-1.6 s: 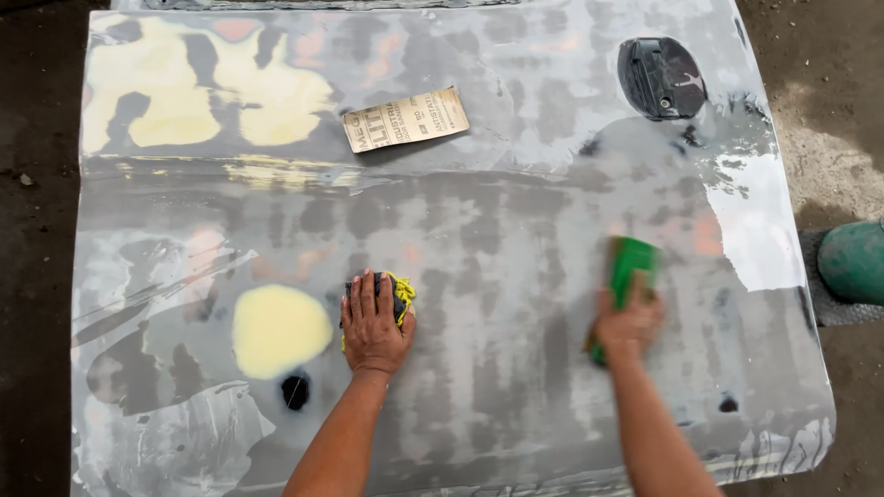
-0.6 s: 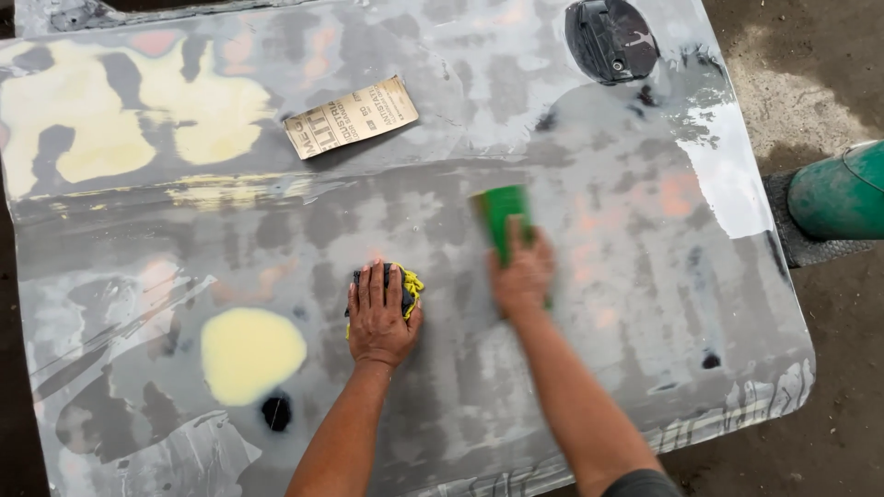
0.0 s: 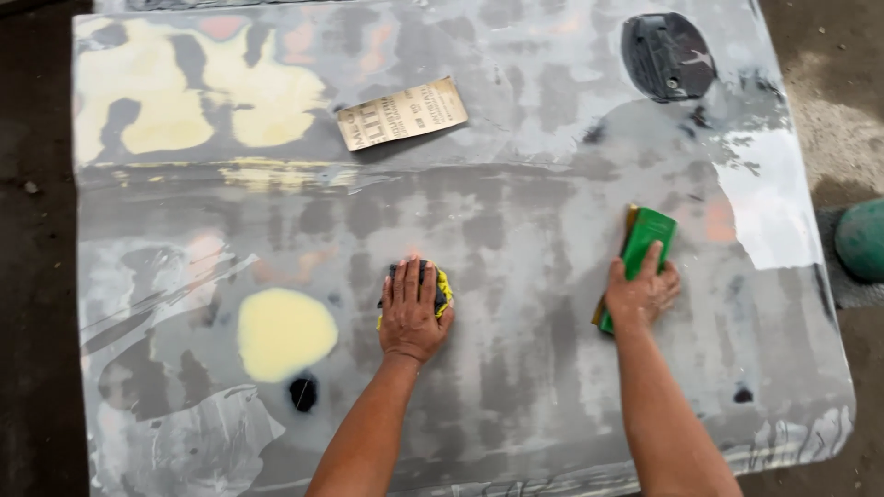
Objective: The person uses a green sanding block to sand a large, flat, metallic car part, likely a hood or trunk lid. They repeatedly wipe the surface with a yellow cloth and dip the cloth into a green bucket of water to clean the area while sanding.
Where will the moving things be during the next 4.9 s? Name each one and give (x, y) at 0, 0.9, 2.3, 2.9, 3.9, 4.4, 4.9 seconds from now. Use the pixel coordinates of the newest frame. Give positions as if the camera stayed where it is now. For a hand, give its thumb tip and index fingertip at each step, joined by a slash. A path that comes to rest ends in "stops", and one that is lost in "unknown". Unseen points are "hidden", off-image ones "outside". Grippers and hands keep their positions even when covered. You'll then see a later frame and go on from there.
green sanding block with sandpaper: (634, 269) (519, 254) (579, 334) (577, 326) (666, 273) (644, 322) (530, 399)
yellow and gray cloth: (416, 293) (414, 294) (514, 303) (511, 302) (458, 296) (421, 310) (443, 339)
left hand: (447, 302)/(428, 263) (445, 307)/(426, 267) (540, 333)/(549, 285) (534, 333)/(543, 288) (483, 318)/(472, 276) (445, 330)/(428, 289) (470, 353)/(452, 314)
right hand: (615, 262)/(659, 244) (495, 263)/(517, 223) (557, 335)/(595, 305) (557, 334)/(587, 299) (646, 263)/(690, 244) (617, 326)/(654, 297) (513, 413)/(531, 370)

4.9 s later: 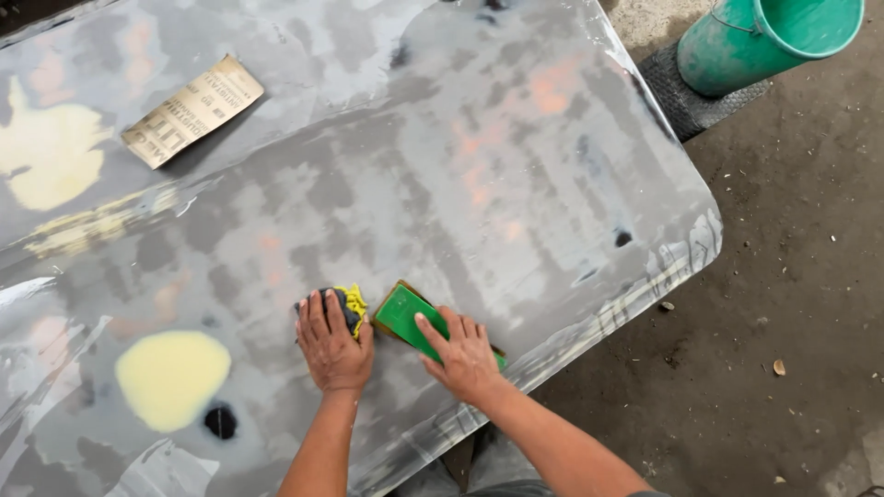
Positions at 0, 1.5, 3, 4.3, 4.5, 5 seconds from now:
green sanding block with sandpaper: (438, 331) (559, 299) (654, 310) (657, 283) (597, 335) (684, 262)
yellow and gray cloth: (331, 315) (491, 295) (694, 210) (588, 237) stops
left hand: (365, 317)/(330, 289) (514, 305)/(492, 270) (697, 245)/(729, 212) (598, 264)/(598, 223) (604, 256)/(601, 215) (602, 257)/(598, 218)
right hand: (430, 350)/(427, 306) (542, 319)/(546, 277) (657, 301)/(677, 302) (635, 280)/(673, 267) (576, 335)/(612, 314) (670, 253)/(707, 246)

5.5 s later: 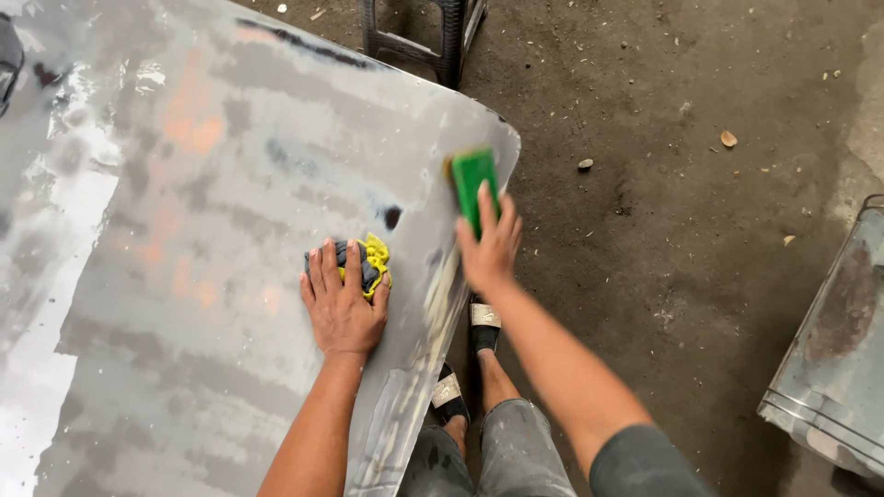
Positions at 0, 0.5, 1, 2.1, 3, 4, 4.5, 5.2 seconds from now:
green sanding block with sandpaper: (479, 215) (437, 344) (484, 230) (449, 231) (469, 134) (436, 297) (467, 245) (431, 218)
yellow and gray cloth: (349, 266) (345, 267) (343, 267) (345, 270) (339, 274) (335, 274) (338, 278) (335, 289)
left hand: (385, 280)/(351, 244) (381, 277)/(347, 243) (379, 277)/(345, 243) (380, 279)/(346, 246) (365, 275)/(331, 249) (356, 282)/(328, 254) (363, 283)/(329, 255) (355, 298)/(322, 268)
right hand: (460, 223)/(487, 186) (418, 353)/(431, 310) (464, 235)/(492, 200) (430, 247)/(451, 203) (452, 147)/(470, 97) (424, 309)/(414, 268) (447, 261)/(468, 216) (414, 237)/(411, 191)

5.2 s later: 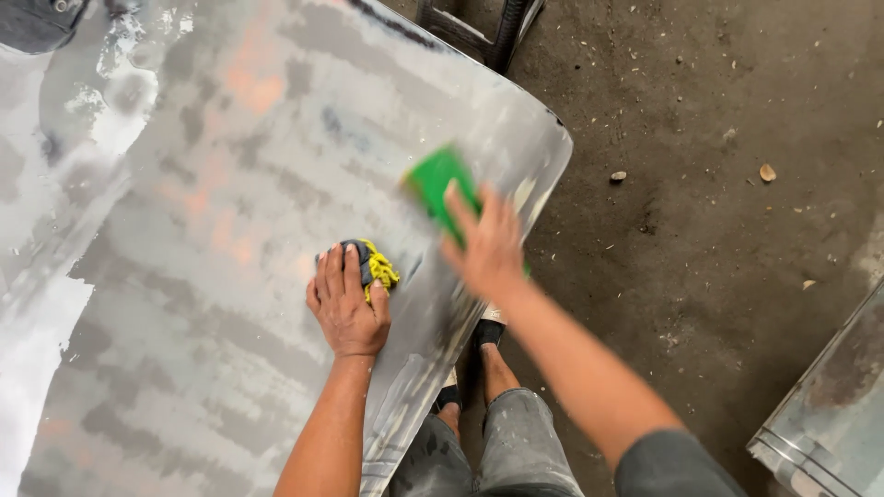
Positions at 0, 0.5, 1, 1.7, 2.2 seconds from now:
green sanding block with sandpaper: (467, 217) (517, 141) (451, 282) (576, 170) (551, 134)
yellow and gray cloth: (358, 271) (319, 303) (321, 315) (510, 163) (423, 105)
left hand: (376, 283)/(348, 247) (342, 315)/(308, 278) (343, 325)/(311, 293) (544, 177)/(530, 127) (458, 101)/(414, 76)
right hand: (445, 232)/(452, 185) (494, 159)/(512, 107) (434, 306)/(437, 264) (557, 176)/(582, 131) (541, 133)/(541, 95)

